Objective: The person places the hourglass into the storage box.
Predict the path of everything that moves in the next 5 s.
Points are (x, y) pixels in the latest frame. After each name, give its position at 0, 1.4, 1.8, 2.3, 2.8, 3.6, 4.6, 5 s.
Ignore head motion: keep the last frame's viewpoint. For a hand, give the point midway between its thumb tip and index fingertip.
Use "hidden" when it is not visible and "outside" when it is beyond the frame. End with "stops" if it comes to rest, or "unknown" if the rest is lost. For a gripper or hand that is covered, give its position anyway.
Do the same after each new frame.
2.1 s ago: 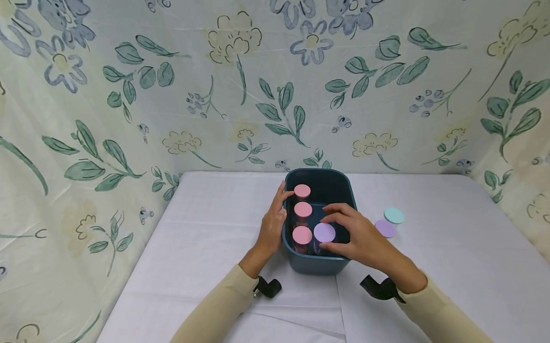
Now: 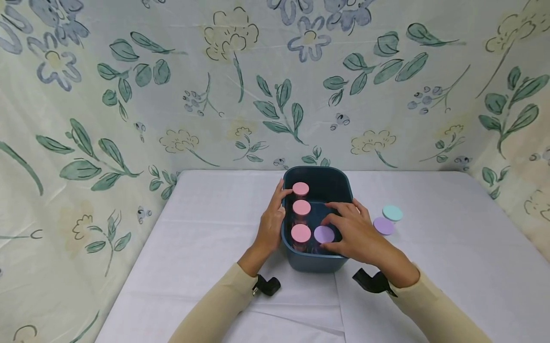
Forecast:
right hand: (327, 239) (325, 240) (324, 239) (323, 235) (326, 232) (346, 221) (371, 220) (378, 222)

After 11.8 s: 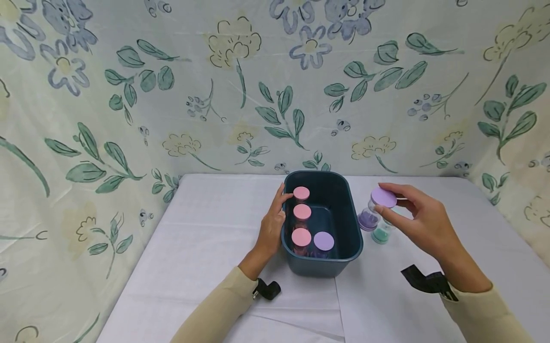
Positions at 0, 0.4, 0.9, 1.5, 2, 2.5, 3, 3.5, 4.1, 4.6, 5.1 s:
purple hourglass: (376, 209) (377, 204) (372, 198) (357, 201) (344, 203) (337, 212) (332, 214) (329, 216) (326, 218) stops
right hand: (385, 198) (387, 192) (383, 186) (367, 188) (352, 192) (342, 202) (337, 209) (333, 211) (329, 215) (328, 219) (328, 220)

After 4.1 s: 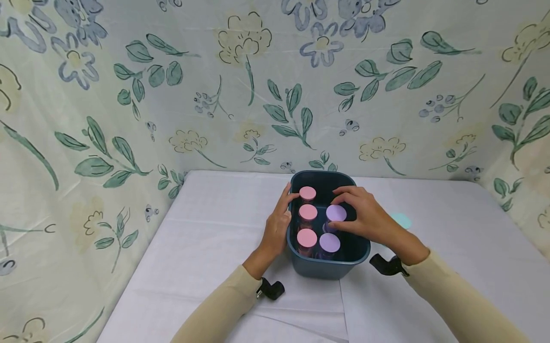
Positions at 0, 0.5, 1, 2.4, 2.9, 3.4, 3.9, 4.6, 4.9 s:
right hand: (336, 217) (335, 220) (335, 222) (333, 224) (333, 223) (332, 218) (337, 208) (352, 206) (360, 206)

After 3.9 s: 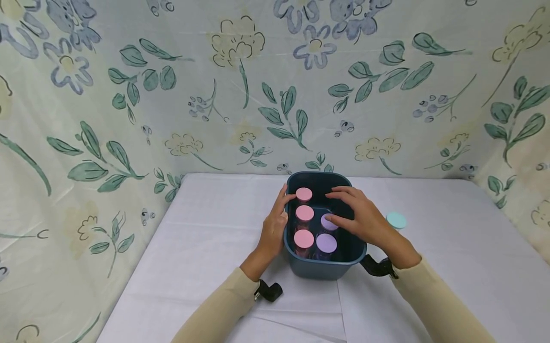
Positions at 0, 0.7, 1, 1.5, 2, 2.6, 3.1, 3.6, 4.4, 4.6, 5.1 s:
right hand: (332, 209) (347, 206) (355, 206) (368, 205) (381, 207) (389, 210) (396, 212) (399, 215) (400, 220) stops

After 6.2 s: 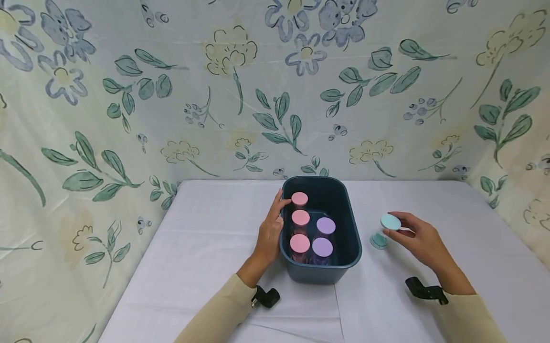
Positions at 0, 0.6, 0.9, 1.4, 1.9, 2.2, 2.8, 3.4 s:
mint green hourglass: (384, 232) (383, 231) (382, 229) (382, 224) (380, 218) (378, 214) (374, 207) (370, 197)
right hand: (393, 223) (391, 223) (391, 220) (391, 214) (388, 208) (387, 206) (382, 197) (378, 185)

